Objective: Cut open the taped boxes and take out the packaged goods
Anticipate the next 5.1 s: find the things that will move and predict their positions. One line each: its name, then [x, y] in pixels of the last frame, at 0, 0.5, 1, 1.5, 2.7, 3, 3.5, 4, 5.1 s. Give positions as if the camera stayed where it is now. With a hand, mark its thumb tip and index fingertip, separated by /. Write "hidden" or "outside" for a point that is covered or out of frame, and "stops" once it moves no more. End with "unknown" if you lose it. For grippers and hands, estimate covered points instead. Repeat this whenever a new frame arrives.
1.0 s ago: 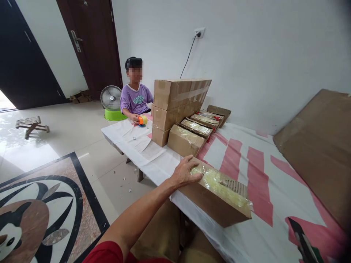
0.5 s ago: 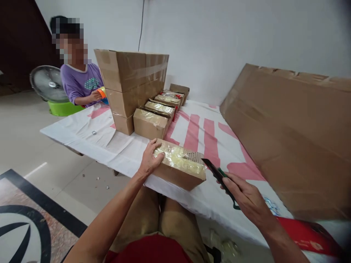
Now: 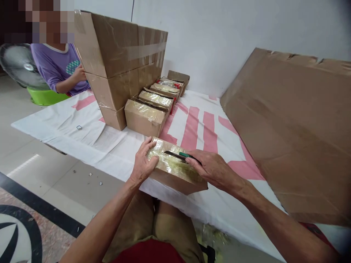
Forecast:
small cardboard box with torn flap: [175, 168] [175, 168] [173, 166] [173, 166] [175, 170] [177, 171] [182, 166] [185, 167] [203, 140]
green utility knife: [188, 157] [179, 156] [206, 161] [216, 183] hidden hidden hidden hidden [225, 189]
purple tissue pack: hidden hidden hidden hidden [171, 165] [171, 165] [169, 164] [166, 160] [223, 185]
left hand: [154, 156]/[156, 143] [154, 157]/[156, 143] [152, 157]/[155, 143] [153, 158]/[151, 144] [148, 175]/[150, 175] [147, 175]/[151, 174] [154, 174]/[147, 156] [163, 177]/[152, 154] [181, 165]/[173, 155]
right hand: [187, 156]/[184, 159] [183, 158]/[185, 161] [212, 164]/[213, 169] [218, 185]/[215, 180] [182, 163]/[182, 144] [182, 159]/[176, 148] [172, 171]/[164, 159] [173, 165]/[171, 169] [234, 175]/[220, 179]

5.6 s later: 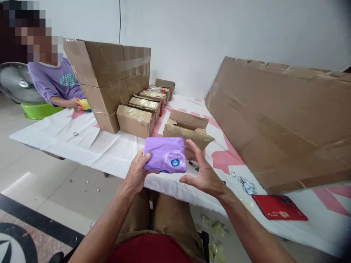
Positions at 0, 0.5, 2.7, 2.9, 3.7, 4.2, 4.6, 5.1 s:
small cardboard box with torn flap: [188, 131] [188, 131] [188, 131] [188, 131] [188, 131] [188, 131] [188, 131] [174, 149]
purple tissue pack: [165, 155] [227, 89] [134, 131] [135, 130] [135, 131] [131, 132] stops
left hand: [152, 152]/[154, 149] [176, 71]/[196, 89] [131, 137]/[128, 135] [133, 136]/[130, 134] [131, 137]/[129, 136] [130, 145]/[126, 137] [133, 155]/[130, 147] [145, 167]/[136, 152]
right hand: [177, 175]/[187, 139] [230, 109]/[251, 71] unknown

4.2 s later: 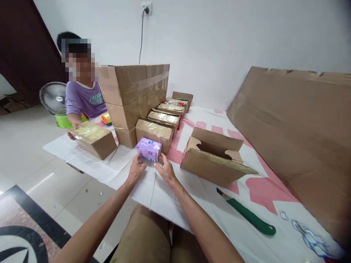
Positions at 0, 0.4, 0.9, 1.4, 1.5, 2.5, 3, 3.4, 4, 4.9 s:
small cardboard box with torn flap: [214, 159] [214, 159] [200, 178] [188, 200] [188, 201] [201, 232] [201, 232] [202, 225] [201, 225] [198, 232]
left hand: [146, 163]/[142, 154] [149, 176]/[147, 166] [166, 197]/[155, 177] [167, 229]/[156, 197] [163, 227]/[150, 196] [165, 246]/[169, 245] [169, 240]/[170, 227] [163, 232]/[166, 221] [181, 193]/[187, 188] [181, 198]/[188, 200]
right hand: [155, 164]/[158, 152] [193, 185]/[188, 175] [224, 192]/[217, 193] [236, 248]/[228, 244] [236, 247]/[228, 245] [243, 209]/[237, 194] [238, 224]/[228, 219] [242, 215]/[231, 209] [241, 216]/[232, 210] [205, 198]/[203, 204]

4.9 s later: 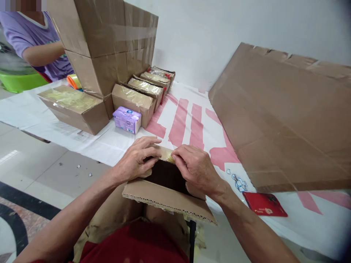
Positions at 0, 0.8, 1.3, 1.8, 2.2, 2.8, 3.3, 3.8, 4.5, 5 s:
small cardboard box with torn flap: [166, 179] [169, 180] [171, 172] [170, 178] [170, 178] [167, 171] [166, 168] [168, 166] [170, 166] [175, 170]
strip of clear tape: [171, 157] [187, 146] [236, 179] hidden hidden hidden hidden hidden hidden hidden
left hand: [155, 156]/[160, 157] [154, 156]/[156, 161] [156, 151]/[161, 149] unknown
right hand: [175, 154]/[173, 159] [197, 140]/[196, 146] [239, 171]/[235, 166] [235, 252]/[229, 247] [219, 235]/[218, 239] [181, 179]/[174, 173] [179, 172]/[172, 163] [181, 172]/[174, 167] [184, 179]/[178, 179] [177, 185]/[174, 192]

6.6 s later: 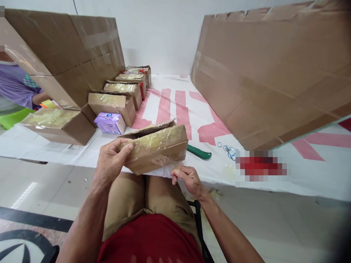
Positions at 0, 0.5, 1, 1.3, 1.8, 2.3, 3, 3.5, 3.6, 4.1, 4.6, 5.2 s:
small cardboard box with torn flap: [156, 146] [144, 140] [150, 142] stops
strip of clear tape: [166, 164] [193, 189] [192, 200] [189, 207] [178, 194] [195, 199] hidden hidden hidden hidden hidden hidden
yellowish tape scrap: [229, 171] [229, 171] [229, 171] [229, 171] [229, 171] [229, 171] [228, 174] [250, 198] [248, 211] [195, 206] [195, 206] [186, 205]
right hand: [173, 170]/[170, 178] [201, 192]/[199, 201] [205, 213]/[202, 222] [197, 211]/[194, 215] [184, 209]/[178, 201] [205, 196]/[202, 198] [234, 174]/[230, 171] [257, 201]/[259, 201] [257, 213]/[260, 209] [202, 211]/[198, 215] [210, 205]/[212, 207] [190, 201]/[188, 200]

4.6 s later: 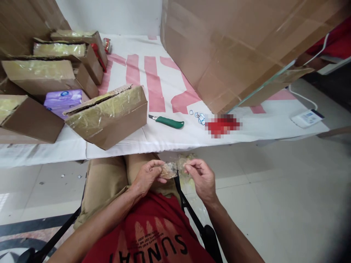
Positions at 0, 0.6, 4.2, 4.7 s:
purple tissue pack: [65, 102] [65, 102] [69, 86] [79, 74]
yellowish tape scrap: [171, 169] [163, 170] hidden hidden
small cardboard box with yellow tape: [48, 77] [48, 77] [69, 67] [77, 54]
small cardboard box with yellow tape: [67, 54] [67, 54] [64, 32] [72, 25]
small cardboard box with yellow tape: [78, 38] [78, 38] [73, 18] [81, 16]
left hand: [168, 167]/[166, 166] [162, 166]/[162, 164] [89, 86]/[58, 81] [96, 76]/[69, 68]
right hand: [184, 165]/[185, 166] [167, 166]/[165, 166] unknown

